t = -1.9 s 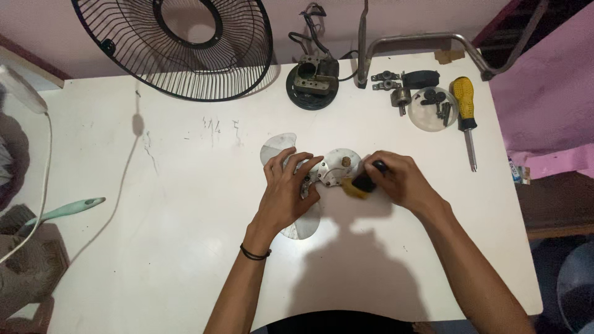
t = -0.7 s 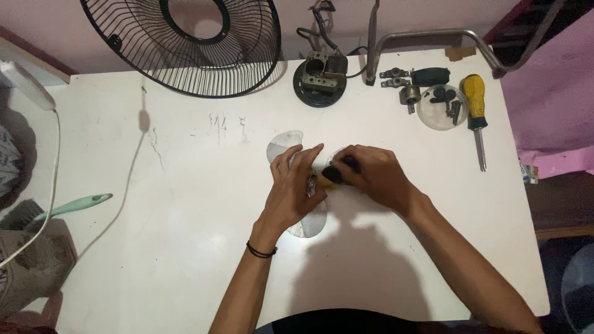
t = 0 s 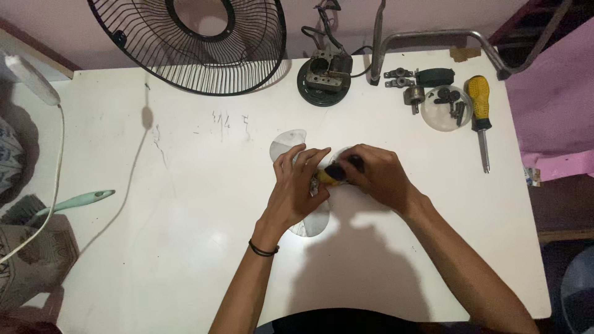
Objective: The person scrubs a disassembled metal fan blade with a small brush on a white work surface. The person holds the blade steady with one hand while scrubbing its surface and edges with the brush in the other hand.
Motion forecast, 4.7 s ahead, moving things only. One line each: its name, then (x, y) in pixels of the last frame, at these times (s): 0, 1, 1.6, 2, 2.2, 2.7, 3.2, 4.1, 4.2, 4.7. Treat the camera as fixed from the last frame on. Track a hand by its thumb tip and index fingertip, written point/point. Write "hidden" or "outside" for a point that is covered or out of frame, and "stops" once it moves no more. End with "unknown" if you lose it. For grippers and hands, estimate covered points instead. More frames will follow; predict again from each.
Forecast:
small black brush with yellow bristles: (338, 171) (382, 166) (377, 167) (365, 159) (352, 172) (353, 162) (373, 146) (380, 169) (378, 183) (352, 166)
right hand: (341, 163)/(343, 158) (386, 155)/(388, 155) (378, 163)/(377, 158) (375, 158)/(377, 152) (362, 170)/(360, 159) (362, 161)/(367, 156) (381, 151)/(387, 147) (386, 170)/(385, 162) (382, 183)/(378, 170) (364, 173)/(363, 162)

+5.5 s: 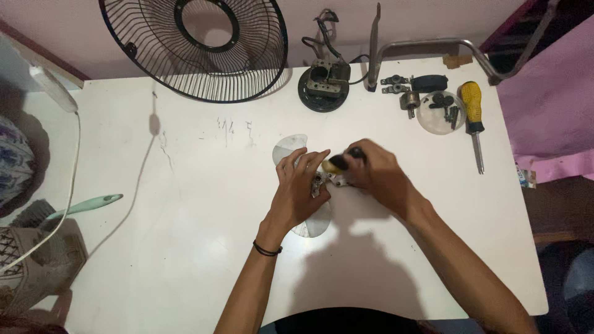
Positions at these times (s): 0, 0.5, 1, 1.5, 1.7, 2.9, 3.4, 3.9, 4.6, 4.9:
silver three-blade fan propeller: (317, 182) (316, 182) (316, 182) (318, 180) (316, 178) (314, 177) (309, 175) (307, 167) (309, 170) (313, 172)
small black brush with yellow bristles: (342, 161) (337, 168) (341, 163) (371, 158) (386, 150) (346, 157) (335, 161) (335, 159) (328, 171) (331, 159)
left hand: (325, 192)/(328, 152) (327, 197)/(328, 154) (325, 192)/(327, 152) (324, 190)/(327, 151) (326, 192)/(331, 157) (326, 180)/(320, 159) (315, 186)/(313, 163) (309, 182)/(307, 163) (315, 186)/(309, 153) (319, 190)/(314, 156)
right hand: (346, 158)/(351, 157) (338, 163)/(341, 157) (349, 158)/(350, 154) (379, 158)/(380, 155) (393, 151)/(396, 149) (355, 152)/(356, 151) (342, 155)/(346, 152) (344, 158)/(347, 153) (335, 175)/(338, 166) (334, 157)/(338, 153)

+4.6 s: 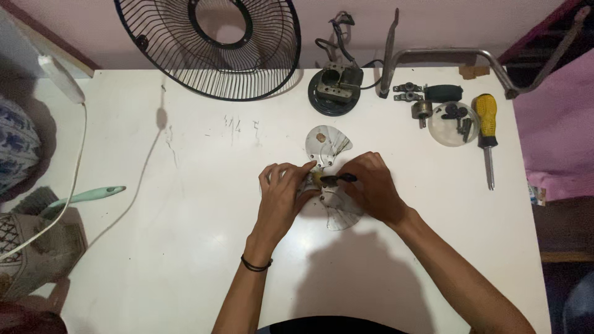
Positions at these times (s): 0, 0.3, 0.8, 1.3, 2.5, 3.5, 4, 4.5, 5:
silver three-blade fan propeller: (314, 177) (317, 179) (318, 181) (320, 180) (324, 180) (324, 172) stops
small black brush with yellow bristles: (332, 179) (336, 167) (326, 180) (343, 158) (348, 194) (356, 174) (356, 179) (366, 171) (351, 183)
left hand: (319, 193)/(314, 160) (322, 198)/(319, 164) (323, 201)/(319, 162) (326, 197)/(321, 165) (324, 192)/(329, 178) (329, 182)/(332, 162) (328, 186)/(334, 166) stops
right hand: (340, 183)/(343, 175) (340, 166)/(344, 162) (330, 173)/(338, 168) (350, 156)/(355, 153) (348, 193)/(344, 188) (355, 177)/(355, 169) (358, 185)/(355, 173) (367, 174)/(362, 166) (350, 190)/(348, 177)

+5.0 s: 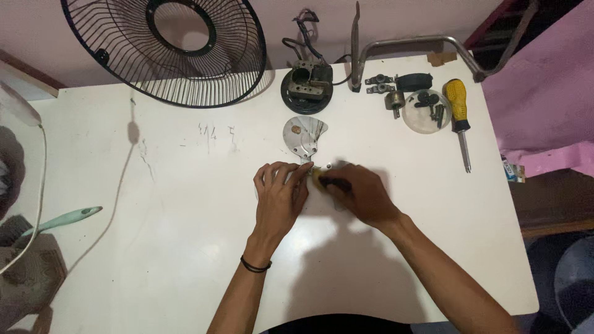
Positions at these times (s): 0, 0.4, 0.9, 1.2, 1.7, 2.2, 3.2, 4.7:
small black brush with yellow bristles: (330, 181) (334, 172) (348, 166) (333, 181) (337, 174) (338, 176) (338, 166) (337, 180)
right hand: (329, 188)/(327, 175) (334, 178)/(332, 164) (347, 161)/(346, 156) (331, 184)/(329, 172) (335, 179)/(334, 171) (336, 182)/(335, 168) (336, 172)/(337, 156) (337, 189)/(332, 174)

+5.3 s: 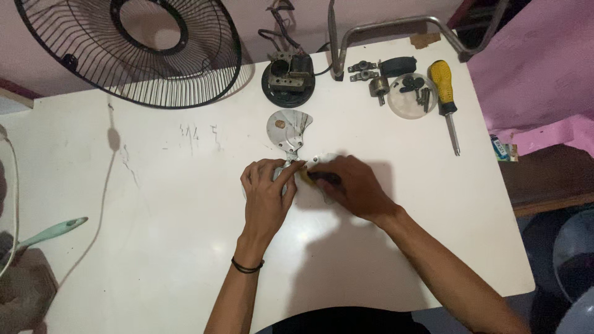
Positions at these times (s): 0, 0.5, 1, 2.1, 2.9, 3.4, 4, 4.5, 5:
small black brush with yellow bristles: (321, 176) (321, 181) (318, 179) (323, 167) (319, 175) (313, 178) (324, 165) (330, 160) (326, 163)
right hand: (321, 184)/(315, 170) (319, 187)/(311, 174) (318, 189)/(312, 174) (321, 173)/(319, 161) (320, 183)/(315, 169) (315, 187)/(311, 171) (322, 169)/(323, 159) (328, 161)/(330, 151) (326, 165)/(324, 155)

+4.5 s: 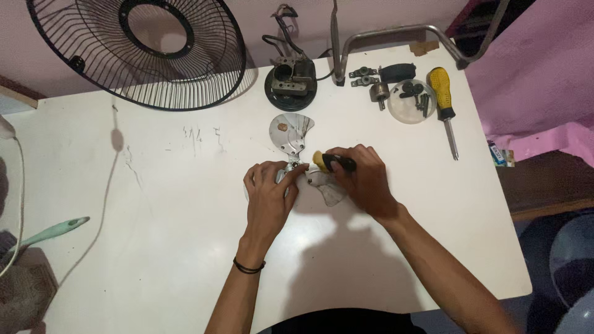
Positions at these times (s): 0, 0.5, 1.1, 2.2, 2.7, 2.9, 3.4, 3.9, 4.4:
small black brush with yellow bristles: (333, 162) (330, 166) (322, 180) (318, 184) (316, 176) (320, 170) (335, 164) (325, 182) (345, 155)
left hand: (294, 184)/(304, 166) (295, 185)/(304, 166) (295, 186)/(304, 166) (295, 183)/(299, 162) (298, 188)/(297, 157) (297, 186)/(297, 158) (298, 187)/(309, 165) stops
right hand: (331, 163)/(333, 154) (329, 168)/(328, 157) (318, 186)/(316, 175) (317, 191)/(310, 178) (312, 184)/(311, 173) (316, 176)/(318, 162) (334, 164)/(335, 157) (322, 187)/(319, 177) (343, 156)/(345, 152)

